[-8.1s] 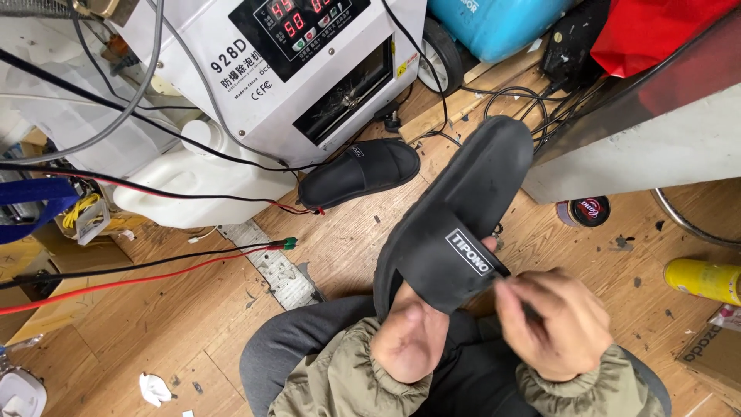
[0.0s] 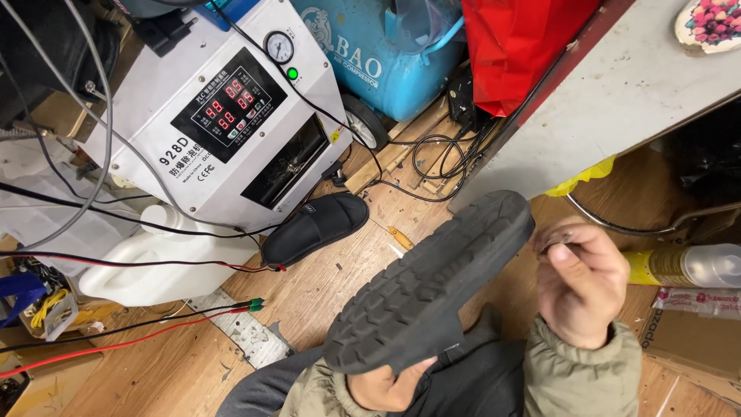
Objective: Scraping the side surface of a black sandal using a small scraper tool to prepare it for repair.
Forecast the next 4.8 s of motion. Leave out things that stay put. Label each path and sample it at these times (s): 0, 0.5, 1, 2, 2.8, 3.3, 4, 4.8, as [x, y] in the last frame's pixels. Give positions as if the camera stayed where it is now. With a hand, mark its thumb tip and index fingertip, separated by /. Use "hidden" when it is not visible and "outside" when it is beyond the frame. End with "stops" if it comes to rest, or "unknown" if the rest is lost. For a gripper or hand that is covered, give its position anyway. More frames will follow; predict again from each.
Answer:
black TIPONO sandal: [426, 284] [406, 277] [416, 286] [426, 283] [430, 281] [436, 280] [431, 280] [435, 287]
small metal scraper blade: [553, 241] [483, 295] [534, 258] [479, 275] [542, 231] [500, 239] [521, 231] [476, 271]
left hand: [418, 401]/[417, 393] [402, 350]/[397, 339] [409, 358]/[410, 348] [409, 357]/[421, 325] [400, 345]/[414, 313] [394, 337]/[415, 315] [396, 339]/[418, 317] [404, 350]/[421, 321]
right hand: [557, 249]/[559, 241] [489, 287]/[504, 292] [522, 264]/[530, 278] [477, 280]/[485, 283] [536, 244]/[552, 237] [505, 255]/[518, 252] [514, 249]/[527, 248] [490, 269]/[499, 274]

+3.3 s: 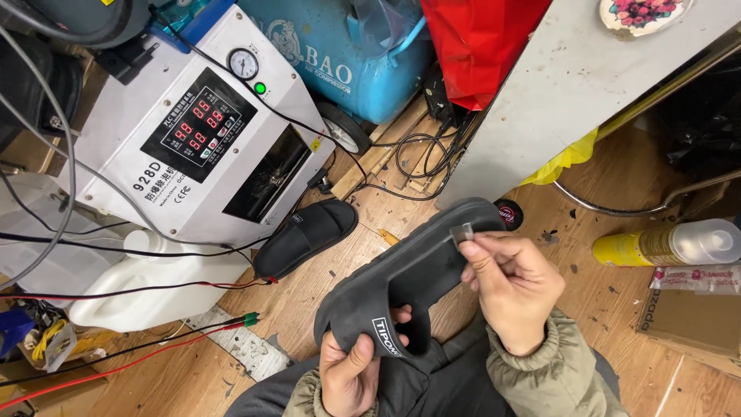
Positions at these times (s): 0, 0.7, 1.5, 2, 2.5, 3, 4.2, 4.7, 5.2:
black TIPONO sandal: [405, 278] [400, 278] [404, 285] [402, 285] [398, 283] [396, 289] [402, 272] [430, 308] [395, 350]
small metal scraper blade: [463, 233] [482, 224] [443, 266] [439, 269] [444, 260] [472, 242] [468, 246] [465, 267] [418, 273]
left hand: [365, 337]/[388, 314] [368, 339]/[390, 316] [376, 349]/[393, 320] [378, 350]/[390, 320] [378, 351]/[387, 318] [380, 354]/[389, 321] [354, 340]/[352, 358] [359, 319]/[360, 275] [381, 353]/[405, 291]
right hand: [470, 249]/[482, 244] [477, 242]/[490, 240] [458, 264]/[464, 267] [451, 269]/[456, 273] [454, 260]/[460, 266] [465, 250]/[473, 250] [472, 252]/[473, 239] [468, 272]/[467, 266] [417, 286]/[421, 281]

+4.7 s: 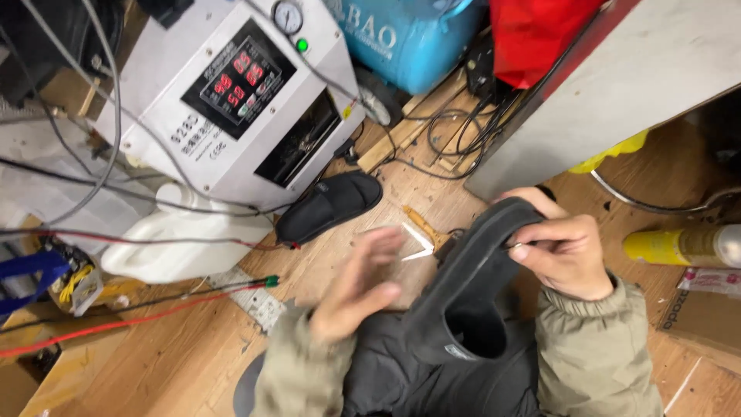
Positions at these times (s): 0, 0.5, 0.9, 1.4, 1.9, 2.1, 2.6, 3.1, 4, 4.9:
black TIPONO sandal: [469, 284] [427, 323] [426, 323] [423, 319] [424, 318] [424, 318] [425, 321] [425, 322] [425, 324] [449, 340]
small metal scraper blade: [511, 244] [459, 247] [452, 268] [438, 269] [434, 270] [432, 267] [433, 273] [431, 276] [408, 306] [416, 296]
left hand: [395, 289]/[398, 244] [416, 325]/[437, 266] [398, 333]/[438, 284] [396, 330]/[434, 277] [398, 329]/[433, 272] [400, 329]/[433, 272] [399, 330]/[434, 273] [398, 331]/[435, 274] [400, 309]/[434, 289] [382, 287]/[403, 284]
right hand: [513, 251]/[514, 244] [458, 260]/[462, 256] [465, 279]/[468, 262] [447, 279]/[449, 270] [444, 278]/[446, 271] [440, 279]/[443, 272] [441, 283]/[446, 277] [439, 289]/[441, 282] [421, 309]/[421, 303] [424, 306]/[428, 298]

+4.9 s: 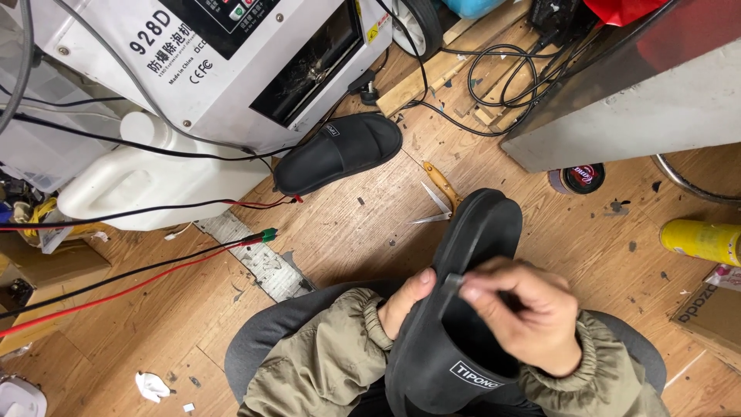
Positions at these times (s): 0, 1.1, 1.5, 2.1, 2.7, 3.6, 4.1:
black TIPONO sandal: [456, 305] [451, 307] [457, 317] [446, 313] [441, 317] [449, 321] [453, 321]
small metal scraper blade: [454, 281] [438, 305] [509, 237] [457, 287] [432, 308] [462, 284] [476, 278]
left hand: [390, 243]/[412, 242] [421, 271]/[464, 278] [433, 280]/[472, 283] [430, 268]/[467, 267] [423, 270]/[463, 263] [427, 282]/[467, 284] [431, 288]/[467, 293]
right hand: [462, 294]/[469, 286] [449, 316]/[454, 304] [505, 246]/[522, 246] [458, 292]/[471, 292] [429, 316]/[441, 324] [457, 291]/[471, 304] [471, 283]/[485, 298]

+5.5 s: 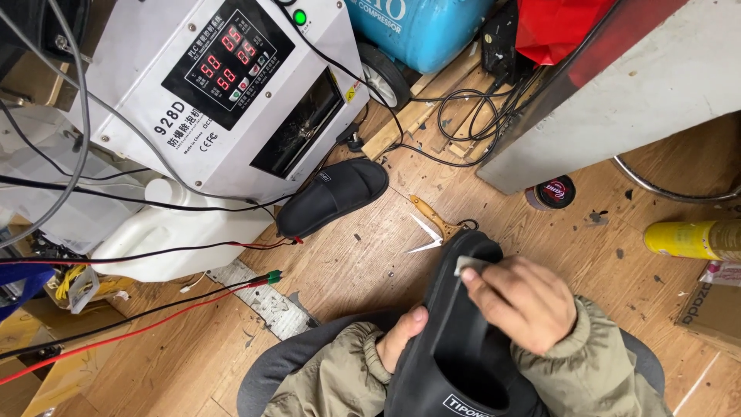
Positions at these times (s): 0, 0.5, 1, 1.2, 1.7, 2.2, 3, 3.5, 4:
black TIPONO sandal: [452, 334] [458, 335] [466, 338] [463, 338] [462, 339] [425, 327] [403, 327] [404, 328] [404, 333]
small metal scraper blade: [468, 265] [471, 279] [486, 277] [492, 252] [488, 277] [505, 245] [463, 297] [475, 283] [469, 309]
left hand: [420, 313]/[455, 308] [426, 327]/[465, 289] [437, 347]/[467, 283] [436, 348]/[464, 279] [439, 356]/[459, 275] [377, 302]/[450, 284] [365, 286]/[450, 298] [363, 287]/[449, 299] [364, 286]/[448, 305]
right hand: [465, 279]/[469, 280] [470, 287]/[477, 286] [482, 283]/[491, 282] [487, 269]/[501, 275] [485, 278]/[497, 280] [518, 254]/[518, 254] [469, 303]/[469, 302] [480, 291]/[476, 285] [474, 305]/[481, 311]

